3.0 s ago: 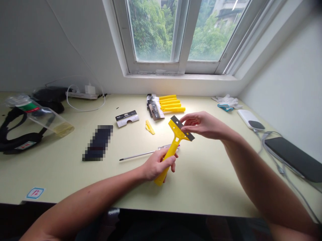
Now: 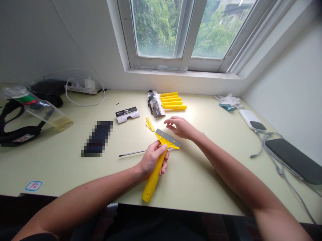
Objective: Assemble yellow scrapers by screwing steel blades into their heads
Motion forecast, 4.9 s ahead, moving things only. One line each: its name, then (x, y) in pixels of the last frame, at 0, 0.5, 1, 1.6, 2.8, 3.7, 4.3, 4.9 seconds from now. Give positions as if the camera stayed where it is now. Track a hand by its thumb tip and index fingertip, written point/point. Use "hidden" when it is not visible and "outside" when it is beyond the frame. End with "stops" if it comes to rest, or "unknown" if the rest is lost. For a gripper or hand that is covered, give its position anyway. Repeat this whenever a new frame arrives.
yellow clamp plate: (150, 125) (150, 127) (173, 120) (178, 129) (165, 142) stops
right hand: (168, 126)/(165, 125) (155, 131)/(156, 130) (176, 123)/(175, 124) (177, 131)/(172, 124) (166, 138)/(171, 137) (166, 138)/(168, 141) (167, 138)/(169, 141) (165, 142)/(169, 141)

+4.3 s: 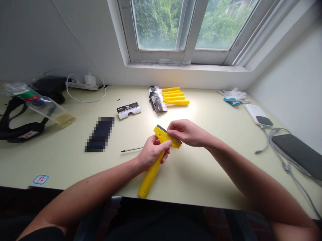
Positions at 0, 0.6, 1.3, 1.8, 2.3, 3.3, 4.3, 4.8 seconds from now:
yellow scraper handle: (155, 165) (156, 164) (156, 162) (156, 163) (156, 165) (155, 169) (165, 135) (162, 136)
steel scraper blade: (169, 133) (170, 134) (168, 132) (168, 133) (170, 134) hidden (176, 130) (176, 128)
yellow clamp plate: (167, 137) (168, 138) (166, 135) (166, 136) (168, 138) (169, 141) (174, 133) (172, 131)
left hand: (173, 141)/(168, 144) (172, 139)/(169, 145) (171, 138)/(166, 144) (171, 139)/(167, 144) (172, 140)/(168, 144) (175, 143)/(169, 148) (167, 143)/(172, 129) (160, 140)/(170, 130)
right hand: (168, 133)/(170, 136) (167, 137)/(170, 137) (197, 122)/(195, 122) (189, 125)/(188, 126) (178, 122)/(175, 123) (165, 136)/(167, 132) (169, 128)/(168, 117) (169, 126)/(169, 115)

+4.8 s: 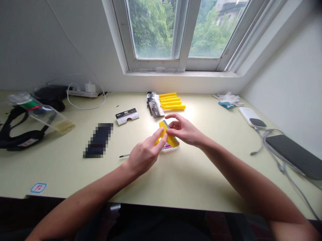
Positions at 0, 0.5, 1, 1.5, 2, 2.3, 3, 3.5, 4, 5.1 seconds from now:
yellow scraper handle: (159, 140) (157, 140) (158, 141) (145, 148) (147, 152) stops
steel scraper blade: (172, 132) (170, 132) (170, 133) (156, 118) (157, 122) stops
small screw: hidden hidden hidden (184, 130) (178, 127) (169, 129) (184, 146) (194, 157) (165, 132) (163, 129)
left hand: (157, 144)/(167, 135) (155, 143)/(164, 135) (156, 144)/(165, 139) (158, 134)/(155, 123) (159, 136)/(161, 127) (163, 139)/(163, 131) (162, 138)/(161, 130) (162, 138)/(162, 129) (162, 139)/(163, 129) (160, 136)/(160, 129)
right hand: (165, 130)/(165, 120) (166, 129)/(164, 120) (168, 130)/(166, 119) (188, 129)/(186, 129) (181, 128)/(180, 130) (173, 130)/(171, 131) (191, 157)/(180, 152) (198, 160)/(195, 160) (166, 132)/(168, 133) (171, 124)/(170, 126)

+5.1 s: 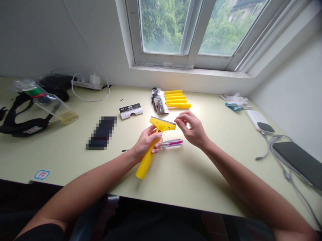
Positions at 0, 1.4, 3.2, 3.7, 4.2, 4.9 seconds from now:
yellow scraper handle: (151, 150) (148, 146) stops
steel scraper blade: (164, 120) (157, 117) (152, 114) stops
screwdriver with clear purple handle: (163, 145) (215, 106) (199, 112) stops
small screw: (169, 127) (163, 123) (158, 121) stops
left hand: (165, 134)/(165, 126) (160, 130)/(159, 123) stops
right hand: (177, 122)/(176, 124) (247, 95)/(253, 88) (215, 115)/(223, 91) (213, 114)/(224, 89) (214, 114)/(222, 91) (213, 112)/(222, 97)

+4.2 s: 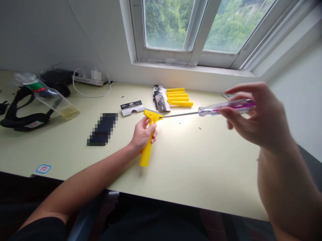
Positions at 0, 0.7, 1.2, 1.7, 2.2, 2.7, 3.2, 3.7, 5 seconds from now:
yellow scraper handle: (149, 140) (150, 141) (149, 140) (150, 140) (149, 140) (149, 140) (148, 139) (149, 138) (156, 138)
steel scraper blade: (154, 112) (155, 113) (154, 112) (155, 112) (154, 112) (154, 112) (152, 111) (153, 108) (172, 119)
screwdriver with clear purple handle: (204, 111) (204, 111) (204, 109) (204, 109) (203, 110) (202, 111) (200, 110) (181, 119) (171, 135)
small metal nut: (180, 123) (180, 123) (180, 123) (180, 123) (180, 123) (180, 123) (180, 123) (180, 123) (183, 116)
left hand: (160, 125)/(157, 119) (160, 126)/(158, 120) (160, 126)/(158, 120) (161, 126)/(158, 120) (160, 126)/(157, 119) (160, 125)/(156, 120) (158, 125)/(154, 119) (148, 118)/(151, 117) (168, 133)/(171, 125)
right hand: (218, 112)/(228, 88) (217, 110)/(227, 95) (211, 115)/(223, 87) (214, 112)/(222, 91) (214, 111)/(219, 97) (215, 110)/(219, 98) (211, 115)/(213, 96) (191, 120)/(191, 118) (182, 117)/(183, 115)

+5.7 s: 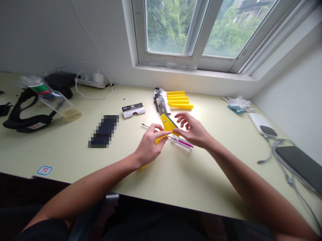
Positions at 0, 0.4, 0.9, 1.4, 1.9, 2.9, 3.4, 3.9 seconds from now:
yellow scraper handle: (157, 141) (159, 134) (155, 143) (158, 145) (159, 149) (161, 152) stops
small screw: hidden hidden (200, 131) (189, 123) (174, 128) (174, 129) stops
left hand: (167, 137)/(174, 132) (161, 138)/(173, 131) (165, 132)/(171, 125) (165, 130)/(167, 121) (167, 134)/(170, 125) (172, 138)/(171, 132) stops
right hand: (174, 130)/(175, 120) (179, 124)/(174, 125) (203, 132)/(200, 132) (189, 124)/(189, 124) (175, 129)/(174, 130) (174, 130)/(173, 130) (173, 131)/(174, 131) (177, 125)/(178, 126)

